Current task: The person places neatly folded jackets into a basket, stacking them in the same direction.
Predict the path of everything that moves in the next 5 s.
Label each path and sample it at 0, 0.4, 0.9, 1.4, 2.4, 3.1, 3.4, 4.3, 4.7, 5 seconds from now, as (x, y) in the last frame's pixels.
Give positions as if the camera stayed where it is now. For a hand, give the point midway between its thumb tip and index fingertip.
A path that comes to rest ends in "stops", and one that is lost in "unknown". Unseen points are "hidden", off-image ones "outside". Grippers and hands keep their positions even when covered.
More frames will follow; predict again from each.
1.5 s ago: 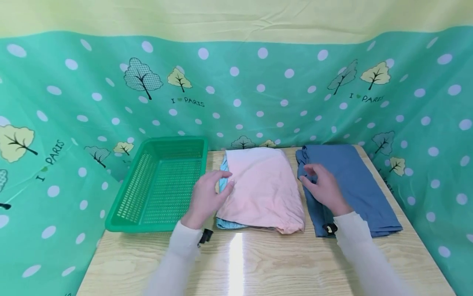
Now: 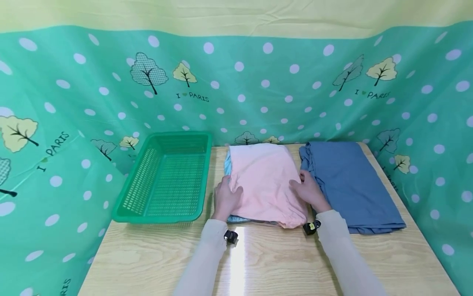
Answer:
folded pink and light-blue jacket: (264, 183) (264, 183) (263, 183) (264, 183) (264, 184) (264, 176) (257, 169) (223, 161) (205, 165) (194, 163)
left hand: (232, 181) (232, 179) (232, 178) (244, 179) (243, 179) (242, 167) (234, 159) (199, 146) (181, 149) (169, 146)
right hand: (295, 176) (293, 173) (288, 176) (286, 179) (287, 175) (286, 167) (281, 158) (247, 149) (228, 152) (217, 152)

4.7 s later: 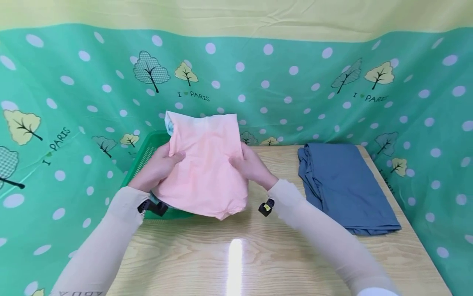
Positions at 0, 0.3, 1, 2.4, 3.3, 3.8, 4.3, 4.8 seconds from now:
folded pink and light-blue jacket: (205, 162) (193, 160) (172, 160) (167, 175) stops
left hand: (181, 146) (169, 144) (148, 143) (145, 164) (154, 165) (155, 168) (183, 151) (226, 169)
right hand: (227, 150) (217, 150) (198, 148) (182, 169) (186, 193) (182, 193) (224, 180) (297, 174)

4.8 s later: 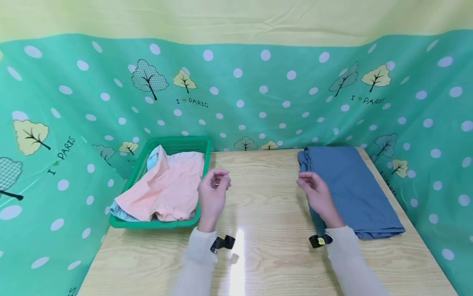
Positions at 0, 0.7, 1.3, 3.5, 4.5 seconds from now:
folded dark blue jacket: (348, 191) (348, 191) (348, 191) (330, 197) (317, 196)
left hand: (226, 175) (285, 191) (304, 182) (302, 181) (291, 181)
right hand: (297, 178) (365, 180) (371, 178) (351, 181) (336, 178)

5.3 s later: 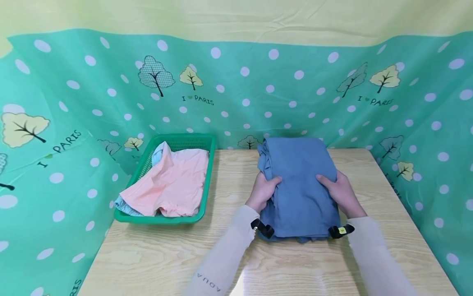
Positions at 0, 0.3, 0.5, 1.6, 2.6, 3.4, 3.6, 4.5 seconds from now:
folded dark blue jacket: (299, 187) (290, 184) (282, 182) (236, 182) (191, 170) (175, 172) (173, 175) (172, 175)
left hand: (274, 172) (266, 168) (257, 164) (211, 162) (167, 146) (147, 155) (143, 160) (140, 154)
right hand: (320, 170) (311, 168) (303, 165) (255, 165) (215, 157) (199, 162) (198, 163) (186, 188)

